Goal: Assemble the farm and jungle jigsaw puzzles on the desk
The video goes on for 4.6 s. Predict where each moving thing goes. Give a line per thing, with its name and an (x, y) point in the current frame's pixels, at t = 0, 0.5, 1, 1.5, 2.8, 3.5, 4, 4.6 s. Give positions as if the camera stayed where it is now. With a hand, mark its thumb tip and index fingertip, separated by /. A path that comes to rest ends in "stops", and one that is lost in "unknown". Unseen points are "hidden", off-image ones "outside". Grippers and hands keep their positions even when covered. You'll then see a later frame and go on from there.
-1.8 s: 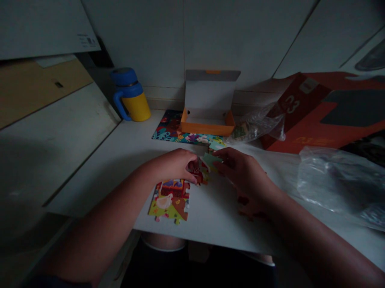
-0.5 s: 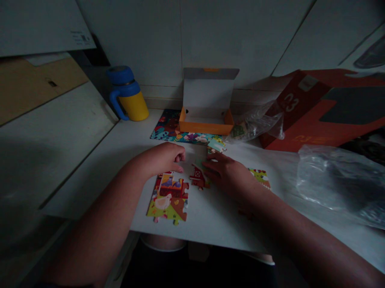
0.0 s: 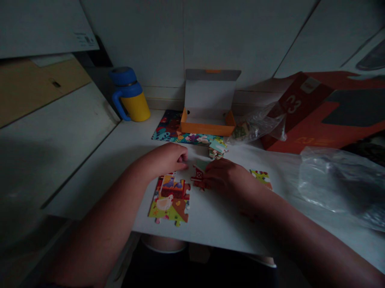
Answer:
pale teal sky puzzle piece: (218, 146) (218, 146) (218, 146) (217, 146) (245, 152) (244, 165) (243, 170) (237, 171)
yellow-green meadow puzzle piece: hidden (228, 169) (228, 169) (228, 169) (228, 169) (228, 169) (221, 172) (213, 173)
left hand: (185, 166)/(184, 164) (197, 158)/(195, 156) (205, 155)/(207, 148) (208, 156)/(210, 148) (223, 172)/(228, 167) (221, 186)/(223, 181) (218, 183)/(214, 186) (211, 180)/(209, 170)
right hand: (206, 180)/(202, 184) (228, 151)/(229, 145) (228, 152)/(229, 149) (226, 151)/(227, 149) (246, 152)/(245, 146) (248, 165)/(252, 163) (250, 168)/(251, 168) (245, 169)/(244, 169)

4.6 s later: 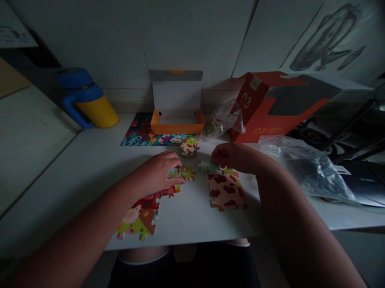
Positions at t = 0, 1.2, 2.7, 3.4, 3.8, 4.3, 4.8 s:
pale teal sky puzzle piece: (208, 167) (197, 163) (194, 168) (194, 168) (196, 167) (206, 164) (208, 164)
yellow-green meadow puzzle piece: (187, 173) (194, 176) (193, 180) (194, 178) (195, 178) (210, 167) (210, 167)
left hand: (185, 180)/(182, 170) (190, 187)/(188, 177) (186, 189)/(181, 182) (187, 187)/(181, 184) (188, 189)/(183, 184) (190, 186)/(185, 183) (189, 184)/(186, 182)
right hand: (215, 164)/(214, 164) (202, 159)/(202, 161) (207, 169)/(210, 168) (202, 188)/(207, 182) (210, 184)/(210, 184) (223, 165)/(223, 166) (209, 172)/(203, 160)

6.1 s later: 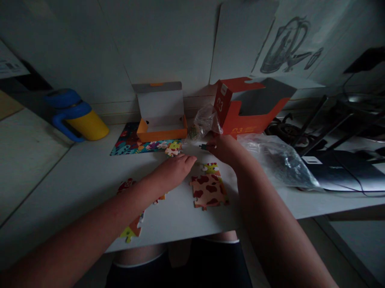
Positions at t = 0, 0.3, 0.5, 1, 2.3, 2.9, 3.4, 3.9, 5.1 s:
pale teal sky puzzle piece: (206, 146) (206, 148) (206, 148) (202, 149) (191, 153) (186, 158) stops
yellow-green meadow puzzle piece: (196, 169) (198, 168) (196, 168) (189, 171) stops
left hand: (187, 165)/(194, 163) (191, 162)/(198, 158) (190, 163)/(196, 160) (185, 164)/(191, 162) (179, 162)/(184, 149) (174, 160)/(180, 149) (170, 160)/(177, 150) (170, 159)/(177, 150) (169, 157)/(165, 149)
right hand: (209, 147)/(209, 152) (208, 148)/(207, 151) (208, 148)/(207, 152) (205, 151)/(203, 153) (197, 153)/(197, 151) (191, 159)/(189, 156) (188, 163)/(185, 157) stops

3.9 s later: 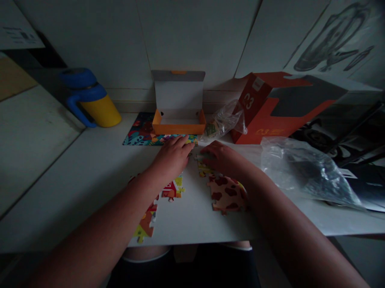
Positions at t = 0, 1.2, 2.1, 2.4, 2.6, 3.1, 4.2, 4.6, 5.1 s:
lime and pink puzzle piece: hidden (186, 143) (204, 152) (207, 148) (203, 149) (207, 177) (204, 211) (206, 213) (205, 214)
left hand: (186, 155)/(194, 145) (185, 152)/(181, 143) (206, 166)/(202, 157) (206, 158)/(201, 152) (201, 153)/(200, 146) (203, 176)/(201, 169) (206, 209)/(205, 205) (210, 212)/(206, 207) (216, 214)/(205, 202)
right hand: (205, 159)/(200, 154) (205, 158)/(202, 153) (205, 147)/(201, 145) (205, 147)/(203, 142) (204, 148)/(203, 140) (206, 140)/(209, 148) (206, 150)/(206, 155) stops

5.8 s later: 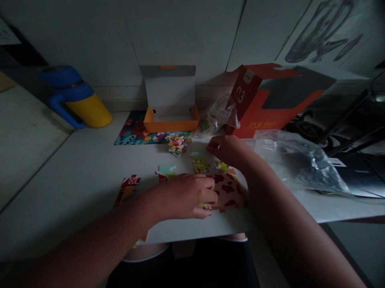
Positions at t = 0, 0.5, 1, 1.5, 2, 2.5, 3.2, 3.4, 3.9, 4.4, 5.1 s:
lime and pink puzzle piece: (205, 206) (196, 201) stops
red and pink patterned puzzle piece: (177, 142) (177, 142) (177, 142) (177, 142) (178, 143) (178, 144) (177, 144) (176, 144) (177, 145) (186, 145) (199, 177)
left hand: (210, 216)/(210, 208) (190, 153)/(191, 156) (179, 147)/(173, 140) (180, 149)/(173, 143) (176, 152)/(173, 147) (183, 155)/(182, 134) (181, 154)/(181, 138) (181, 154)/(182, 139) (180, 156)/(182, 139) (182, 158)/(183, 141) (192, 155)/(195, 158)
right hand: (209, 148)/(210, 151) (212, 145)/(211, 147) (210, 147)/(209, 149) (209, 148)/(209, 150) (207, 148)/(206, 150) (205, 148)/(205, 151) (205, 148)/(205, 151) (205, 148)/(205, 151) (204, 143)/(203, 146) (190, 144)/(191, 144) (203, 178)/(200, 173)

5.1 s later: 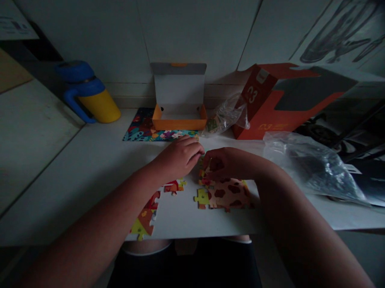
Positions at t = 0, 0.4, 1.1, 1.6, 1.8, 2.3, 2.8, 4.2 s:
red and pink patterned puzzle piece: (206, 176) (204, 181) (206, 183) stops
left hand: (200, 154)/(203, 157) (197, 156)/(202, 156) (207, 183)/(205, 176) (208, 194)/(206, 183) (208, 194)/(206, 183) (196, 169)/(194, 170) (195, 170)/(194, 170) (197, 178)/(193, 173)
right hand: (210, 177)/(207, 172) (208, 183)/(204, 176) (218, 160)/(219, 158) (222, 178)/(222, 174) (224, 178)/(224, 176) (217, 171)/(217, 163) (216, 172)/(217, 170) (214, 173)/(214, 172)

